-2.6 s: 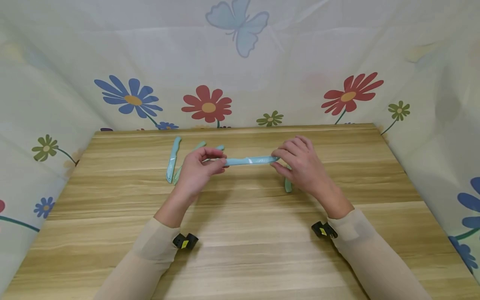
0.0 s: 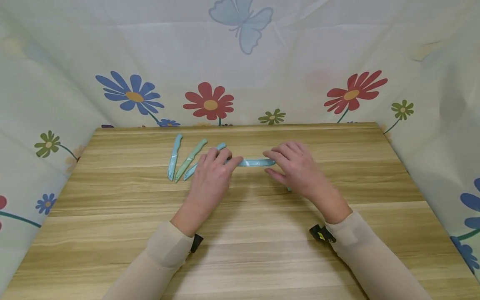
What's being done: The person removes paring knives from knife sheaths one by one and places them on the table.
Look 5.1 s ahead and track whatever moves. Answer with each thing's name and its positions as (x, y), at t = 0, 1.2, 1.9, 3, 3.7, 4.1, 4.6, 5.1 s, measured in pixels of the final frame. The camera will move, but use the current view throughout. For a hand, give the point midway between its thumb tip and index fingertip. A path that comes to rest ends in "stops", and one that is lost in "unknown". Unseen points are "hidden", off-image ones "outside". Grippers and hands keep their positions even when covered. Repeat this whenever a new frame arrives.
blue-handled paring knife with white blade: (244, 163) (249, 169) (248, 173) (248, 174) (246, 173) (245, 172) stops
blue knife sheath: (261, 163) (258, 169) (260, 173) (259, 173) (260, 172) stops
left hand: (233, 162) (238, 168) (237, 174) (236, 174) (234, 173) stops
right hand: (260, 163) (254, 171) (254, 174) (254, 174) (255, 173) stops

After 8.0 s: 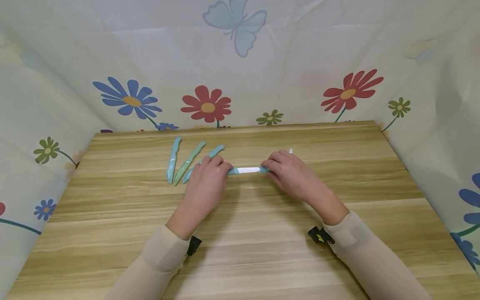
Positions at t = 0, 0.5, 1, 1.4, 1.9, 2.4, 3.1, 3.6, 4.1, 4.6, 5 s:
blue-handled paring knife with white blade: (236, 171) (236, 171) (236, 170) (236, 171) (234, 169) (233, 167) (234, 165) (234, 162) (245, 159) (262, 158) (267, 160)
blue knife sheath: (265, 169) (265, 169) (265, 170) (265, 169) (267, 168) (271, 167) (276, 167) (278, 165) (279, 156) stops
left hand: (225, 170) (225, 171) (225, 170) (224, 170) (222, 170) (220, 168) (222, 171) (224, 168) (237, 166) (254, 164) (259, 164)

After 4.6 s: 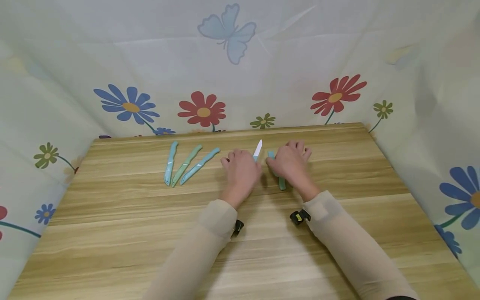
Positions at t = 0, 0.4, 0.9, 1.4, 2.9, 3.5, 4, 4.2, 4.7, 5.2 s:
blue-handled paring knife with white blade: (255, 158) (260, 160) (263, 163) stops
blue knife sheath: (271, 157) (273, 158) (274, 160) (275, 161) (274, 167) stops
left hand: (248, 164) (253, 164) (254, 166) (256, 167) (257, 169) (255, 166) (248, 163) (244, 164) (231, 164) (215, 158)
right hand: (269, 163) (270, 164) (270, 164) (268, 165) (270, 163) (269, 160) (268, 159) (267, 159) (256, 167) (248, 176)

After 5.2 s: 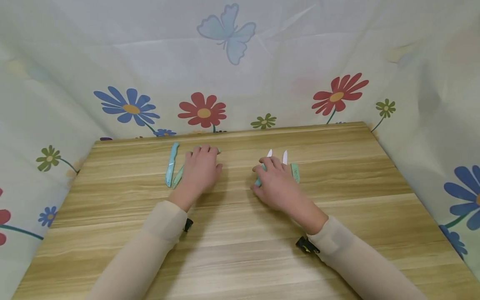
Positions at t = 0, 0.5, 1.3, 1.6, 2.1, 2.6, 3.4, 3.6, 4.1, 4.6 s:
blue paring knife with matching sheath: (218, 152) (218, 152) (220, 153) (217, 162) (213, 177) (218, 175) (221, 173) (221, 171) (223, 163) (227, 158)
left hand: (216, 159) (211, 153) (212, 151) (211, 152) (209, 153) (207, 154) (206, 154) (206, 153) (209, 149) (208, 145)
right hand: (249, 177) (242, 183) (240, 182) (237, 179) (227, 180) (219, 191) (225, 187) (227, 186) (230, 179) (236, 174)

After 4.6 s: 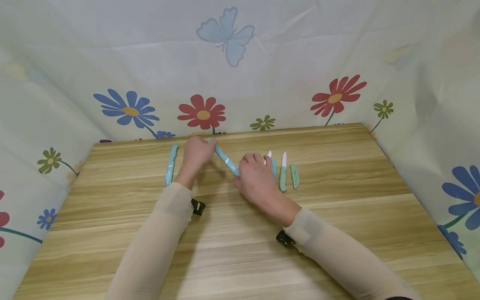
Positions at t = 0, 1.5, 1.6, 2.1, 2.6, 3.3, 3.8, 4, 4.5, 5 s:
blue paring knife with matching sheath: (227, 160) (239, 162) (239, 162) (241, 163) stops
left hand: (207, 147) (214, 152) (213, 153) (213, 158) (214, 161) (215, 162) (215, 162) (215, 162) (213, 155) (229, 162)
right hand: (236, 175) (251, 168) (252, 167) (253, 165) (255, 165) stops

